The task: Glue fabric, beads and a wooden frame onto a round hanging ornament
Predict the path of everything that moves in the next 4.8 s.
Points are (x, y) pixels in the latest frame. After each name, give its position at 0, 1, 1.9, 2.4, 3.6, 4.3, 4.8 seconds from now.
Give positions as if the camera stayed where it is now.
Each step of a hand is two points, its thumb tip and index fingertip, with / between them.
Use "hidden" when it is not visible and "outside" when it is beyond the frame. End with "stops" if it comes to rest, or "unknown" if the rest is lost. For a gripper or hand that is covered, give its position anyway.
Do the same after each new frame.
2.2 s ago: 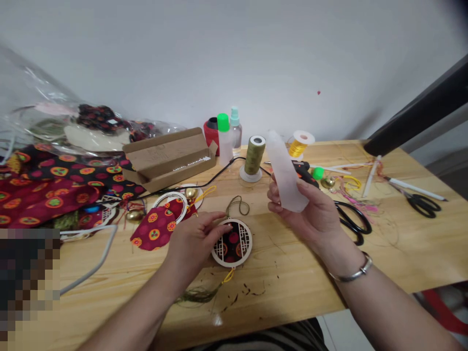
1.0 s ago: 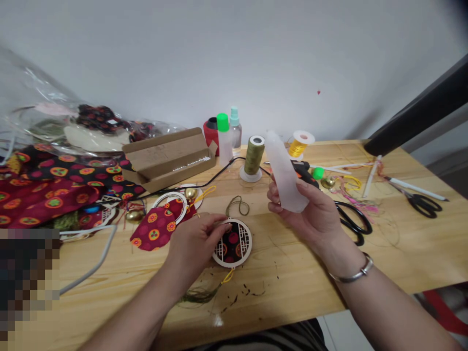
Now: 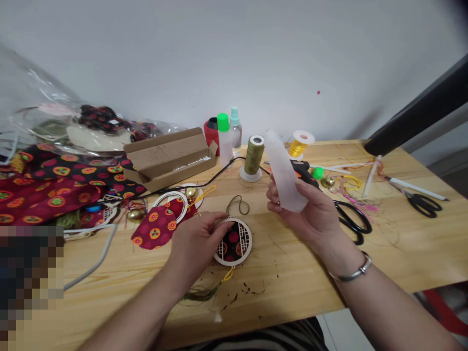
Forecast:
translucent plastic squeeze bottle: (284, 174) (296, 175) (276, 135) (273, 135) (269, 131) stops
black hot glue gun with orange trigger: (302, 170) (302, 170) (302, 170) (302, 170) (292, 167) (297, 162) (313, 132)
left hand: (230, 220)/(229, 217) (209, 203)/(218, 204) (184, 197)/(208, 207) (188, 201)/(207, 197) (206, 208)/(215, 204) (210, 214)/(210, 202) (210, 211)/(211, 205)
right hand: (295, 182)/(277, 175) (294, 197)/(277, 179) (264, 138)/(269, 139) (262, 145)/(266, 142) (293, 173)/(302, 180) (301, 176)/(300, 180) (310, 149)/(311, 153)

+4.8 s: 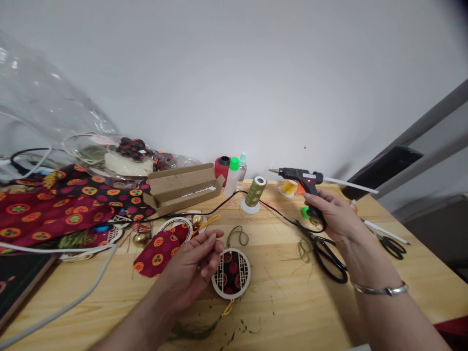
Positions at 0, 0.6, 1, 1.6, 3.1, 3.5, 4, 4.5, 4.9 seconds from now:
black hot glue gun with orange trigger: (304, 181) (336, 29) outside hidden (396, 194) (398, 195) (420, 196) (348, 210) (305, 225)
left hand: (221, 239)/(221, 234) (221, 237)/(223, 236) (223, 240)/(230, 249) (215, 236)/(221, 239) (224, 207)/(223, 212) (270, 231)/(259, 240) (232, 210)/(228, 219) (206, 202)/(210, 212) (199, 229)/(200, 217)
right hand: (303, 194)/(303, 197) (318, 80)/(320, 72) unknown

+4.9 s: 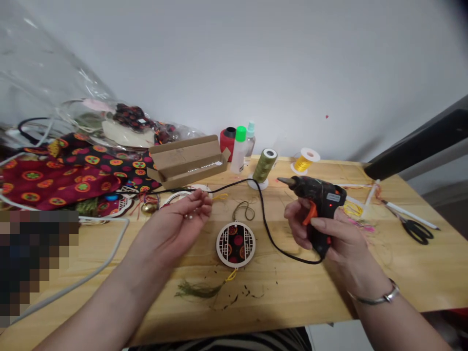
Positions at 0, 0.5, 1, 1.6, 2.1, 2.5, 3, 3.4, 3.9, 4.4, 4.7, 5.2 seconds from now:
black hot glue gun with orange trigger: (319, 200) (302, 200) (299, 216) (292, 228) (291, 228) (288, 237) (291, 229) (289, 229) (283, 234) (279, 234) stops
left hand: (202, 201)/(202, 189) (207, 192)/(214, 200) (207, 202)/(217, 195) (210, 198)/(216, 201) (207, 197)/(217, 198) (217, 202)/(226, 203) (217, 198)/(219, 206) (219, 199)/(224, 201) (225, 206)/(228, 196) (224, 202)/(221, 207) (225, 203)/(221, 207) (225, 203)/(224, 202)
right hand: (315, 223)/(296, 210) (314, 227)/(295, 218) (294, 232)/(287, 232) (287, 250)/(283, 244) (286, 250)/(281, 244) (282, 261)/(282, 255) (282, 249)/(279, 242) (281, 248)/(278, 241) (275, 251)/(272, 242) (270, 251)/(275, 249) (268, 251)/(276, 251) (270, 252)/(282, 252)

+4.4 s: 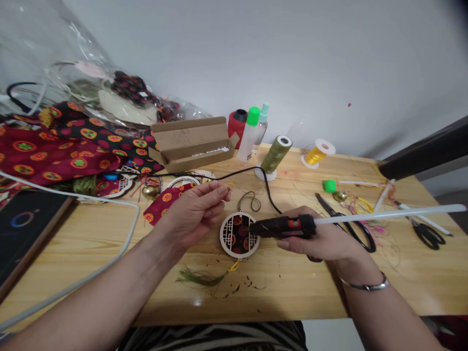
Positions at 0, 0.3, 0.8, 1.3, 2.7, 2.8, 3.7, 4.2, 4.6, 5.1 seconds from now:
black hot glue gun with orange trigger: (288, 228) (286, 228) (287, 230) (287, 230) (308, 229) (324, 221) (340, 201) (338, 198) (336, 196) (333, 191)
left hand: (232, 190)/(227, 195) (233, 191)/(228, 196) (232, 191)/(230, 190) (232, 191)/(227, 191) (236, 196)/(232, 192) (242, 204)/(237, 198) (242, 227)/(247, 234) (243, 212)/(243, 216) (245, 226)/(248, 227) (304, 304)/(303, 294)
right hand: (278, 245)/(281, 243) (276, 245)/(283, 245) (277, 246)/(289, 247) (277, 245)/(287, 247) (303, 251)/(292, 240) (326, 241)/(307, 238) (352, 210)/(329, 220) (347, 208)/(326, 218) (343, 205)/(325, 216) (338, 195)/(321, 208)

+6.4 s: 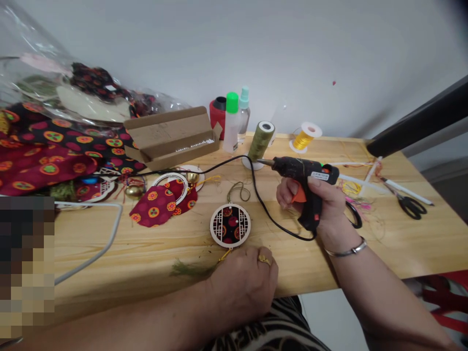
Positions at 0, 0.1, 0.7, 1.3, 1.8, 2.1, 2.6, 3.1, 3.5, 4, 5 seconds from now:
left hand: (265, 272)/(269, 262) (263, 267)/(268, 263) (226, 213)/(226, 218) (250, 264)/(242, 225) (253, 268)/(241, 221) (252, 268)/(238, 221) (248, 267)/(231, 220) (247, 268)/(232, 221) (246, 266)/(232, 222) (245, 265)/(230, 223) (239, 255)/(229, 223)

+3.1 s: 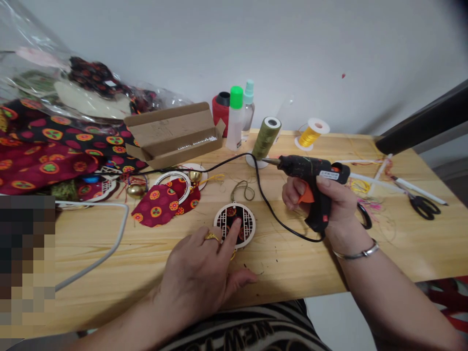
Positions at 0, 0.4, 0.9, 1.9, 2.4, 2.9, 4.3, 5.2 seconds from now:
black hot glue gun with orange trigger: (316, 175) (315, 175) (314, 176) (316, 176) (315, 176) (316, 175) (298, 210) (297, 206)
left hand: (252, 270)/(237, 221) (252, 268)/(236, 221) (250, 267)/(234, 223) (244, 256)/(233, 223) (244, 254)/(233, 223) (213, 227)/(217, 215) (203, 225)/(199, 230) (224, 274)/(229, 278)
right hand: (318, 180)/(306, 194) (319, 179)/(305, 195) (317, 181)/(305, 195) (318, 181)/(306, 196) (317, 180)/(304, 195) (317, 181)/(304, 195) (297, 231)/(286, 223) (296, 226)/(287, 224)

